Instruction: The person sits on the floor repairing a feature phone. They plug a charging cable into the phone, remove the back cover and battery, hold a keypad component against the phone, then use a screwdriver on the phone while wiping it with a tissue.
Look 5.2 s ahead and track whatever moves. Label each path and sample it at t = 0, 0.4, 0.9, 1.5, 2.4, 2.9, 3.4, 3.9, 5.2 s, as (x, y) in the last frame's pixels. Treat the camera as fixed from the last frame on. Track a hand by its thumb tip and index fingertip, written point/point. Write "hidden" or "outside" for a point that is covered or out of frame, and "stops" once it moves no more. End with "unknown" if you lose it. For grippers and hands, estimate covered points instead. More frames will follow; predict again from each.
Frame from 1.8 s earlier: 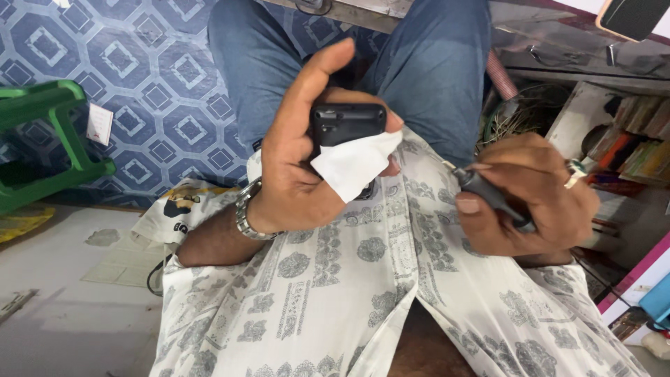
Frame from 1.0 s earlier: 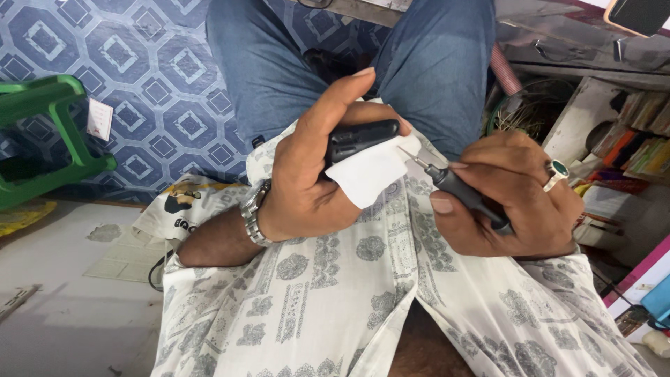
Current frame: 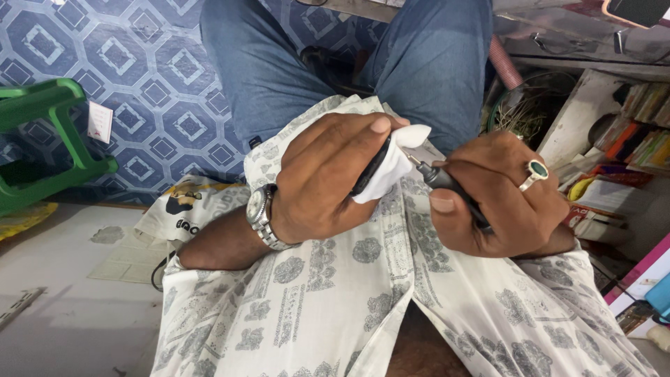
black feature phone: (371, 171) (374, 186) (374, 183) (378, 189) (354, 142) (367, 130) (368, 125) (366, 138) (340, 140)
white tissue: (392, 164) (404, 176) (403, 172) (409, 179) (373, 168) (383, 150) (391, 139) (399, 151) (377, 117)
small gray-handled screwdriver: (444, 183) (452, 193) (451, 191) (454, 194) (474, 172) (452, 113) (470, 96) (465, 134) (474, 191)
left hand: (397, 159)/(390, 119) (402, 181)/(394, 134) (404, 178)/(397, 132) (404, 190)/(401, 136) (386, 162)/(386, 110) (384, 156)/(396, 114) (389, 164)/(403, 99) (399, 160)/(397, 117) (395, 149)/(382, 117)
right hand: (432, 180)/(449, 164) (438, 198)/(460, 171) (425, 197)/(456, 167) (438, 205)/(456, 175) (459, 182)/(475, 175) (412, 133)/(425, 121) (436, 113)/(447, 104) (431, 144)/(436, 148) (442, 180)/(471, 155)

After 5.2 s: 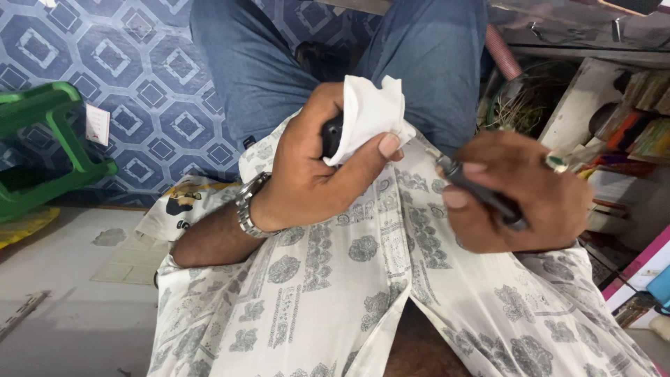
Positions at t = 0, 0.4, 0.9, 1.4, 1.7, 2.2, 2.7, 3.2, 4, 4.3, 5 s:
black feature phone: (333, 137) (340, 152) (353, 164) (352, 165) (351, 164) (352, 161) (351, 165) (352, 167) (341, 144) (372, 149) (379, 156)
white tissue: (370, 113) (377, 122) (377, 119) (376, 122) (374, 120) (374, 119) (372, 119) (371, 123) (370, 131) (382, 170) (377, 189)
small gray-handled screwdriver: (469, 185) (449, 180) (447, 169) (446, 167) (439, 167) (442, 173) (436, 170) (435, 171) (494, 117) (487, 113) (454, 184)
left hand: (389, 145)/(375, 113) (395, 155)/(378, 109) (399, 145)/(384, 114) (397, 146)/(383, 117) (394, 143)/(381, 113) (393, 141)/(381, 116) (391, 143)/(377, 120) (391, 148)/(374, 120) (376, 154)/(375, 114) (385, 183)/(395, 126) (387, 203)/(395, 116)
right hand: (437, 176)/(465, 149) (431, 182)/(460, 164) (440, 168)/(461, 149) (433, 166)/(455, 140) (418, 169)/(449, 157) (409, 161)/(445, 149) (412, 155)/(441, 142) (415, 165)/(444, 149) (497, 133)/(504, 94) (451, 129)/(471, 96) (416, 187)/(430, 164)

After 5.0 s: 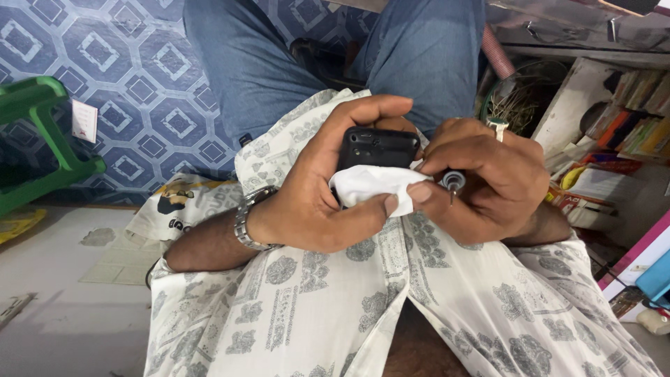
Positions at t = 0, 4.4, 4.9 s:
black feature phone: (377, 153) (252, 18) (277, 4)
white tissue: (375, 186) (283, 61) (303, 63)
small gray-handled screwdriver: (453, 181) outside (427, 58)
left hand: (385, 201)/(393, 111) (283, 50)/(297, 36) (335, 61)/(333, 27)
right hand: (415, 184)/(429, 162) outside (417, 68)/(421, 34)

